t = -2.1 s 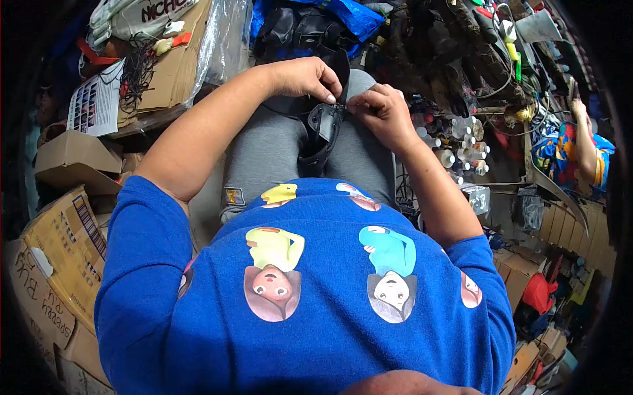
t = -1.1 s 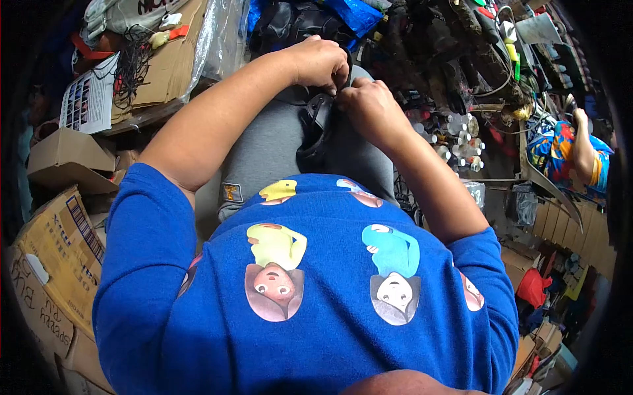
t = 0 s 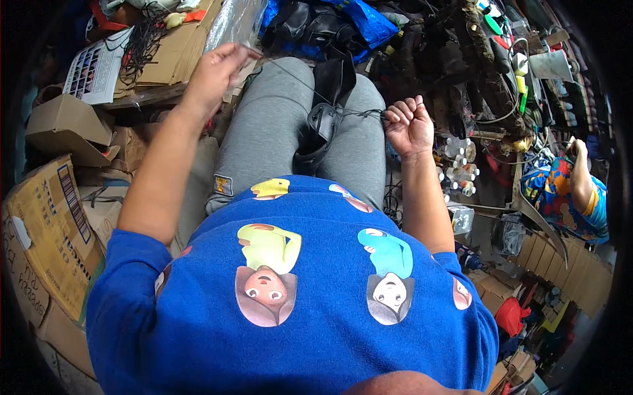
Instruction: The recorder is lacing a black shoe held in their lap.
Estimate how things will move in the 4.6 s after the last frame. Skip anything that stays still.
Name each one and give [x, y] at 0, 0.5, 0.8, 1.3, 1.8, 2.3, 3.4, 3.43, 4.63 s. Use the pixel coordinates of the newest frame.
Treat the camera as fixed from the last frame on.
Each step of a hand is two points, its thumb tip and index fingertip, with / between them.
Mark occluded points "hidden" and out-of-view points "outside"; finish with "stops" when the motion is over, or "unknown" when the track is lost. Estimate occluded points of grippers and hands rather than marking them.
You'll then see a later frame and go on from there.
black leather shoe: [325, 112] [325, 112] [325, 112] [339, 110] [327, 125] [331, 118] stops
left hand: [246, 52]/[254, 60] [215, 62]/[224, 71] [185, 93]/[167, 67] [329, 162]/[326, 133] [318, 111]/[313, 96] [317, 99]/[315, 78] [349, 102]/[355, 95] [349, 102]/[355, 96] [346, 106]/[357, 100]
right hand: [421, 95]/[417, 111] [422, 115]/[413, 123] [390, 98]/[395, 67] [353, 110]/[372, 93] [346, 120]/[361, 121] [350, 108]/[364, 104] [375, 128]/[366, 116] [374, 127]/[366, 116] [370, 128]/[363, 115]

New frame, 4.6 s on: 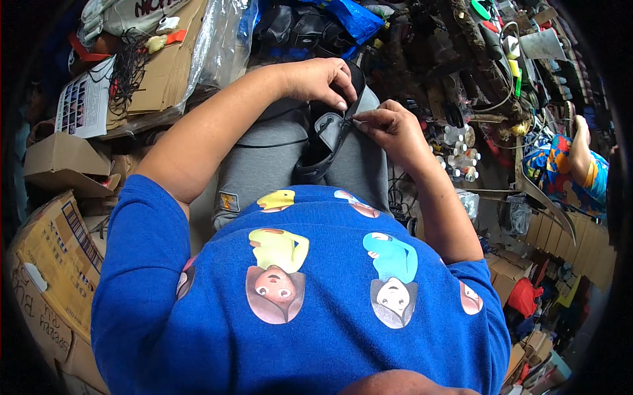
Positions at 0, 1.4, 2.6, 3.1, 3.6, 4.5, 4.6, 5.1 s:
thin black lace: [348, 118] [347, 116] [296, 122] [322, 95] [342, 112] stops
left hand: [340, 110]/[350, 102] [336, 112]/[352, 103] [259, 96]/[259, 88] [289, 115]/[301, 110] [312, 109]/[327, 105] [318, 107]/[333, 108] [311, 106]/[328, 105] [311, 109]/[323, 107]

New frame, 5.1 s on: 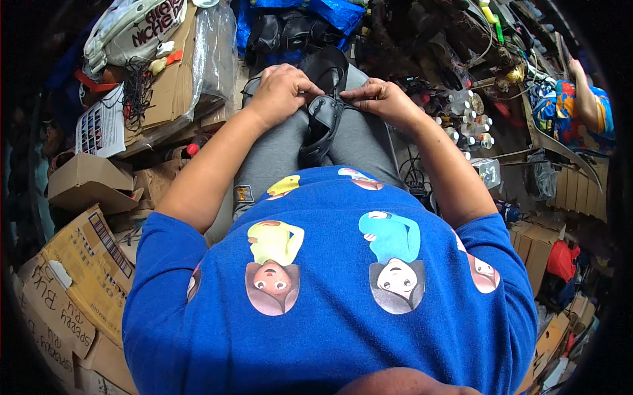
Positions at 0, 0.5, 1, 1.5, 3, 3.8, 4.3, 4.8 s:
thin black lace: [335, 96] [336, 94] [335, 94] [335, 96] [336, 94] [351, 93] [329, 92] [332, 90]
left hand: [308, 96]/[318, 92] [302, 95]/[319, 92] [317, 96]/[322, 90] [321, 96]/[320, 91] [326, 98]/[323, 93] [316, 94]/[326, 90] [297, 93]/[306, 90] [307, 90]/[309, 86]
right hand: [355, 106]/[343, 95] [357, 104]/[344, 94] [349, 103]/[341, 92] [344, 98]/[346, 96] [342, 99]/[348, 97] [382, 74]/[388, 74] [350, 93]/[345, 91] [353, 89]/[354, 81]

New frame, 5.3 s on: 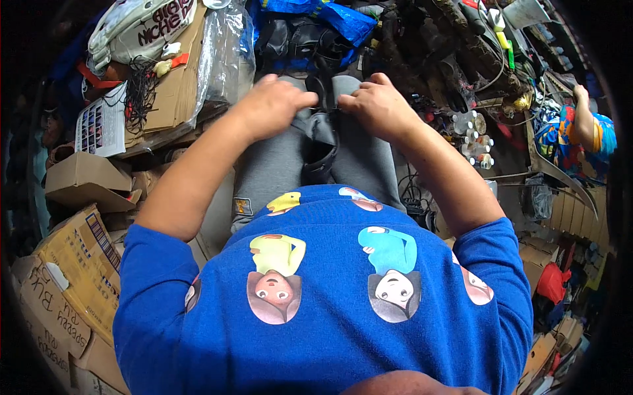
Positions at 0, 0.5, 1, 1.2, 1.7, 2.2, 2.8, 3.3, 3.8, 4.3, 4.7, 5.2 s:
black leather shoe: [319, 122] [331, 127] [331, 127] [331, 127] [331, 127] [331, 127] [337, 123] stops
thin black lace: [331, 107] [326, 116] [347, 118] [348, 117] [359, 118] [357, 115] [354, 110] [352, 113] [350, 114] [347, 114] [347, 105] [345, 113]
left hand: [285, 106]/[296, 103] [129, 64]/[145, 65] [63, 122]/[61, 117] [100, 112]/[97, 95] [250, 100]/[244, 102] [288, 90]/[297, 72] [341, 112]/[337, 100] [347, 110]/[341, 105] [346, 110]/[344, 106] [334, 109]/[348, 106] [344, 97]/[350, 88] [294, 118]/[301, 103]
right hand: [357, 110]/[352, 107] [433, 49]/[421, 53] [489, 162]/[488, 156] [484, 175]/[486, 165] [400, 124]/[408, 121] [425, 125]/[422, 117] [367, 110]/[366, 104] [367, 115]/[362, 108] [366, 118]/[361, 112] [366, 120]/[362, 120] [363, 116]/[358, 112] [371, 123]/[375, 114]

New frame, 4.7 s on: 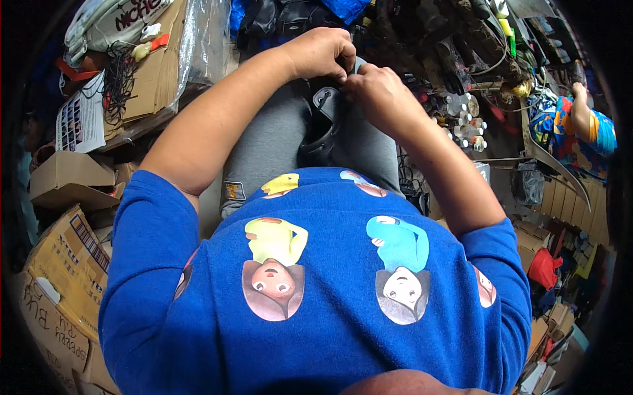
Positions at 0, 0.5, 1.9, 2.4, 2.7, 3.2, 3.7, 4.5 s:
black leather shoe: [325, 103] [328, 102] [344, 103] [346, 101] [333, 112] stops
thin black lace: [342, 85] [340, 93] [370, 120] [370, 120] [370, 120] [372, 108] [356, 105] [353, 99]
left hand: [337, 77]/[343, 67] [284, 99]/[291, 84] [333, 145]/[330, 106] [338, 145]/[328, 112] [344, 90]/[337, 71] [355, 89]/[354, 64] [341, 87]/[348, 81] [343, 93]/[356, 88]
right hand: [358, 96]/[352, 92] [365, 104]/[370, 94] [360, 82]/[374, 62] [357, 81]/[369, 82] [359, 89]/[372, 80] [389, 119]/[401, 125] [376, 116]/[365, 103] [375, 110]/[361, 98]

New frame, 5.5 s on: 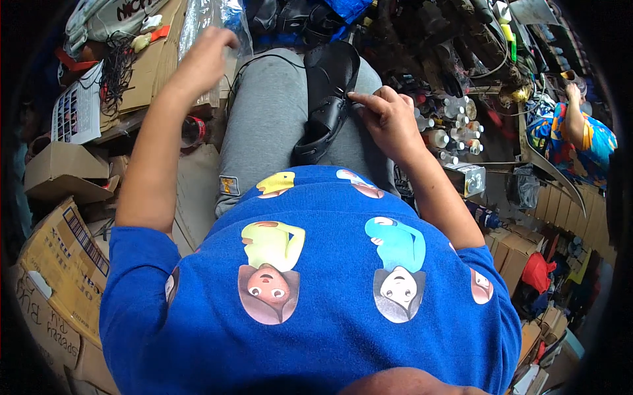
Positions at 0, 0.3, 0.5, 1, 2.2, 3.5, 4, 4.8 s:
black leather shoe: [328, 101] [327, 102] [329, 102] [328, 102] [326, 103] [317, 104] stops
thin black lace: [316, 68] [320, 90] [336, 91] [340, 94] [349, 98] [352, 94] [348, 93] [344, 96]
left hand: [214, 50]/[229, 40] [293, 89]/[304, 84] [314, 88]/[324, 84] [318, 88]/[328, 84] [317, 90]/[315, 85] [320, 92]/[322, 88] [211, 87]/[219, 82] [36, 104]/[36, 98]
right hand: [365, 114]/[354, 100] [365, 117]/[351, 102] [377, 115]/[354, 98] [373, 106]/[352, 93] [366, 111]/[372, 106] [370, 94]/[374, 87] [425, 100]/[424, 98] [495, 177]/[500, 169]

